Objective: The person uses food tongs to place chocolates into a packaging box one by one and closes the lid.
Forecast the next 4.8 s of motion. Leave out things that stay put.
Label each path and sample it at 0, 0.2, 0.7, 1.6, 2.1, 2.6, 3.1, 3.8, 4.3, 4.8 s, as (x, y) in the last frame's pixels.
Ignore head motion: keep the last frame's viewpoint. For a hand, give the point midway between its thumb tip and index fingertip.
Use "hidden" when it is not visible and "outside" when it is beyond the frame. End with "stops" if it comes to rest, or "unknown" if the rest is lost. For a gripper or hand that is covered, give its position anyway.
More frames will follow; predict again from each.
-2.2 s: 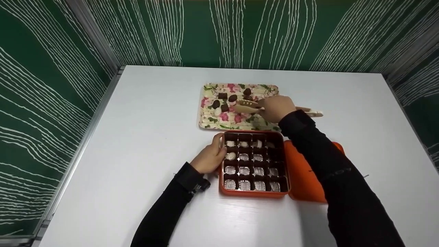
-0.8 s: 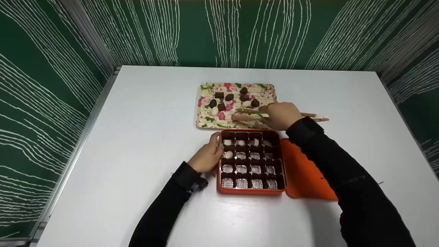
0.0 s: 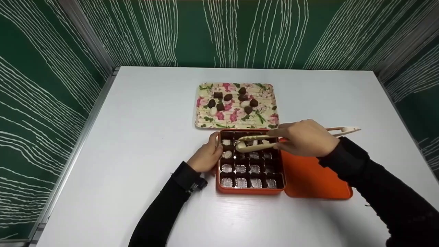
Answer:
wooden food tongs: (296, 137) (295, 138) (287, 131) (288, 129) (281, 124) (286, 129) (288, 130) (277, 108) (246, 112) (259, 108)
right hand: (280, 139) (279, 143) (270, 142) (271, 141) (270, 140) (274, 139) (275, 138) (266, 110) (241, 110) (250, 112)

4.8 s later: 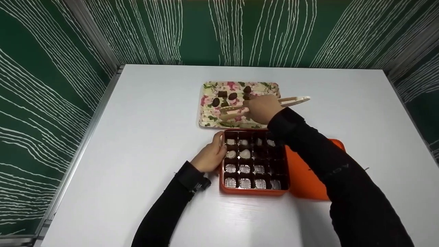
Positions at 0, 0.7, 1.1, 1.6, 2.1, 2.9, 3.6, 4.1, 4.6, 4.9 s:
wooden food tongs: (264, 107) (288, 103) (286, 118) (284, 120) (297, 119) (320, 148) (309, 143) (308, 134) (312, 132) (309, 109)
right hand: (255, 111) (278, 103) (280, 117) (279, 120) (286, 116) (303, 149) (298, 151) (298, 147) (295, 143) (294, 110)

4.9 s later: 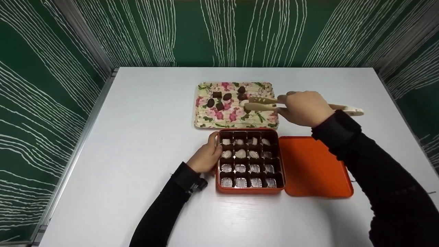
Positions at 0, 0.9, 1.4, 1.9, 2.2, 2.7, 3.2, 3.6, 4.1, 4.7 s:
wooden food tongs: (302, 108) (291, 107) (282, 105) (279, 111) (279, 116) (282, 110) (280, 115) (283, 119) (297, 126) (332, 155)
white chocolate piece: (244, 103) (244, 103) (244, 103) hidden hidden hidden hidden hidden hidden (265, 148)
right hand: (286, 109) (282, 105) (275, 105) (273, 112) (273, 116) (273, 109) (271, 112) (273, 117) (287, 121) (313, 153)

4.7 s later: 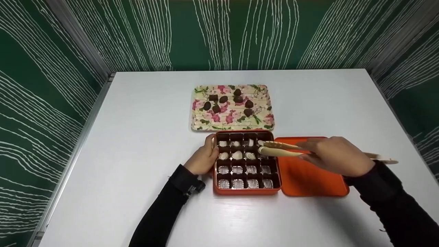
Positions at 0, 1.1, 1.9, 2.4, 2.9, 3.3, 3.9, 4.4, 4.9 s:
wooden food tongs: (327, 154) (315, 129) (314, 122) (293, 120) (287, 124) (289, 124) (290, 133) (278, 152) (269, 151)
round dark chocolate: (248, 112) (248, 112) (248, 112) (248, 112) (248, 112) (247, 111) (236, 125) (224, 159) (222, 166)
right hand: (308, 153) (299, 144) (297, 130) (285, 114) (279, 117) (280, 118) (277, 127) (266, 154) (257, 157)

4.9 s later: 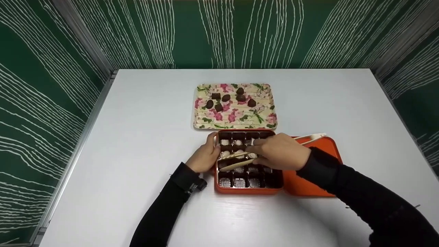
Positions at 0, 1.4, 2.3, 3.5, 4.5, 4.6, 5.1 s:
wooden food tongs: (272, 150) (271, 145) (294, 110) (294, 124) (295, 159) (295, 158) (288, 149)
heart-shaped dark chocolate: (252, 103) (252, 103) (252, 103) (243, 109) (238, 164) stops
right hand: (259, 156) (258, 152) (285, 105) (282, 117) (279, 161) (278, 160) (273, 158)

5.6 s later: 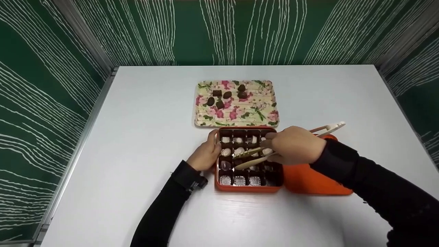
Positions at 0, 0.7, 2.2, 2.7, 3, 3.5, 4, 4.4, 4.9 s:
wooden food tongs: (289, 144) (288, 142) (275, 105) (281, 112) (289, 116) (305, 142) (312, 157) (307, 148) (306, 148)
square dark chocolate: (242, 95) (242, 95) (241, 94) (243, 100) (246, 105) (249, 136) (254, 162) stops
right hand: (275, 154) (275, 153) (270, 98) (275, 106) (280, 110) (291, 137) (298, 158) (292, 155) (293, 155)

